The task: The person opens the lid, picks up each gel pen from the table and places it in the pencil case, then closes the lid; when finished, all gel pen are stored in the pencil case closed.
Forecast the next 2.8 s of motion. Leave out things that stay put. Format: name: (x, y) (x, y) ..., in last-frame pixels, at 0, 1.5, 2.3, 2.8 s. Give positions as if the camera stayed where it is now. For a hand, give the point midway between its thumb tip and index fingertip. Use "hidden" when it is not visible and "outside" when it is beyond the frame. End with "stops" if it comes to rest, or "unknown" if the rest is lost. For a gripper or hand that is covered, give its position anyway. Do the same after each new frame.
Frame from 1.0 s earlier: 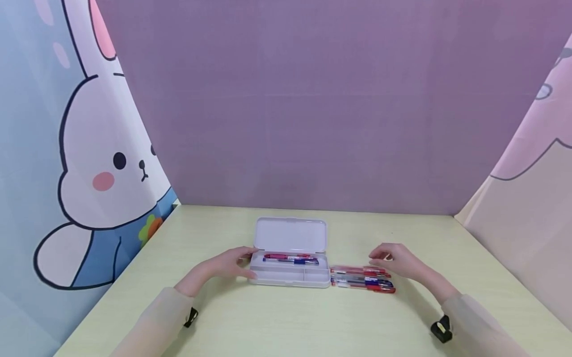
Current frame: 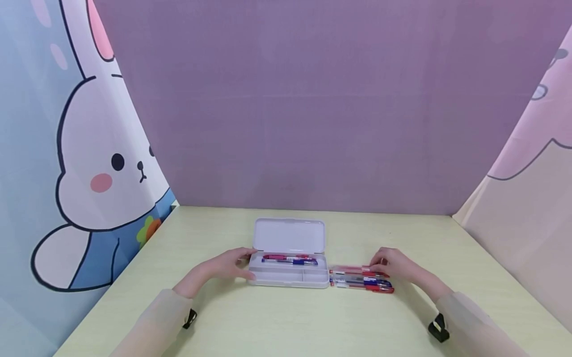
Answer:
pink gel pen: (356, 268) (353, 254) (326, 251) hidden
right hand: (369, 269) (367, 256) (341, 253) unknown

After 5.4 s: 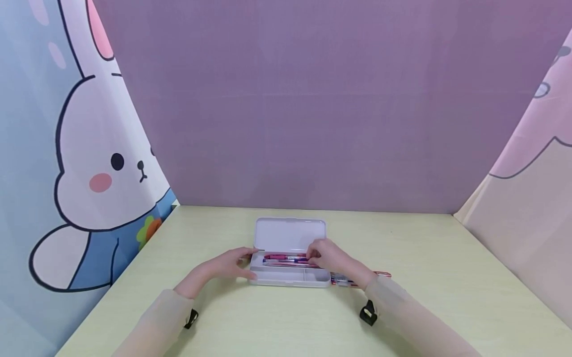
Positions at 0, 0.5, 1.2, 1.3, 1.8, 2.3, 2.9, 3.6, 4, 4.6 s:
right hand: (306, 261) (309, 258) (324, 252) (327, 252) (340, 254) (355, 258) (369, 263) (377, 272) stops

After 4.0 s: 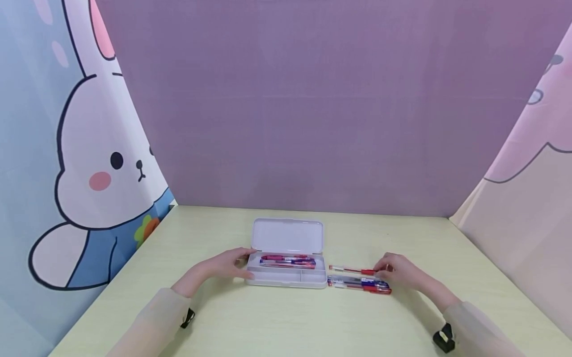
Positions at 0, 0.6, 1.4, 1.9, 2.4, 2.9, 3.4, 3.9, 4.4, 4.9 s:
red gel pen: (358, 271) (357, 270) (355, 257) (340, 251) (324, 250) (309, 253) (296, 258) (289, 262) stops
right hand: (373, 274) (376, 274) (374, 260) (359, 254) (343, 252) (329, 253) (315, 256) (306, 260) (305, 264) (307, 267)

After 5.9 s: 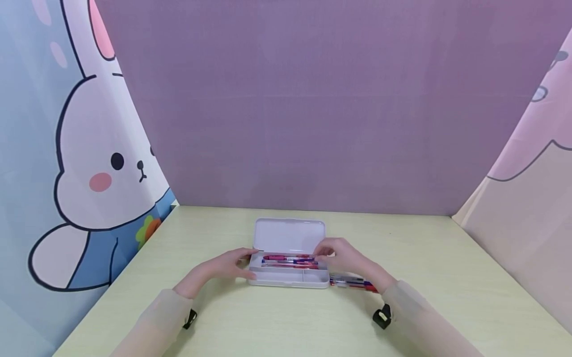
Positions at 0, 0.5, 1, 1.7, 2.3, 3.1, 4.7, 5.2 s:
clear gray gel pen: (357, 279) (357, 279) (357, 279) (357, 279) (357, 279) (360, 278) (360, 270) (355, 259)
right hand: (314, 259) (326, 254) (343, 257) (362, 266) (370, 273) (370, 276) (375, 268) (370, 259)

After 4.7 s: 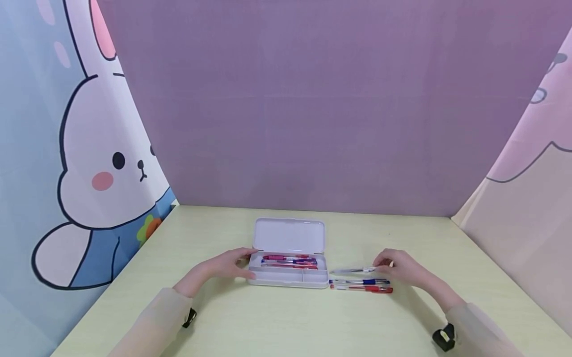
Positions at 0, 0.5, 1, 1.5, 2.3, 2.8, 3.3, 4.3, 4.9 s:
clear gray gel pen: (358, 271) (354, 259) (334, 257) (311, 255) (288, 260) stops
right hand: (374, 269) (368, 260) (349, 256) (327, 255) (302, 258) (302, 261) (303, 259) (320, 249) (340, 253)

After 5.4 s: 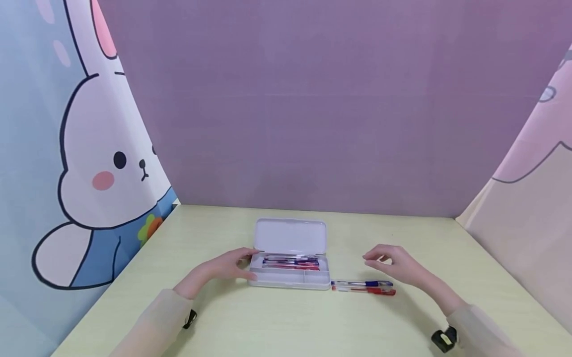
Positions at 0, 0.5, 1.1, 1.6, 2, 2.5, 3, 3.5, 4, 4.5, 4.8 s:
blue gel pen: (362, 283) (362, 283) (362, 282) (362, 277) (363, 263) (353, 255) (331, 249) (312, 248) (299, 252) (292, 257) (292, 259)
right hand: (364, 262) (375, 275) (377, 282) (379, 279) (382, 265) (372, 257) (350, 253) (330, 251) (316, 252) (308, 256) (306, 259)

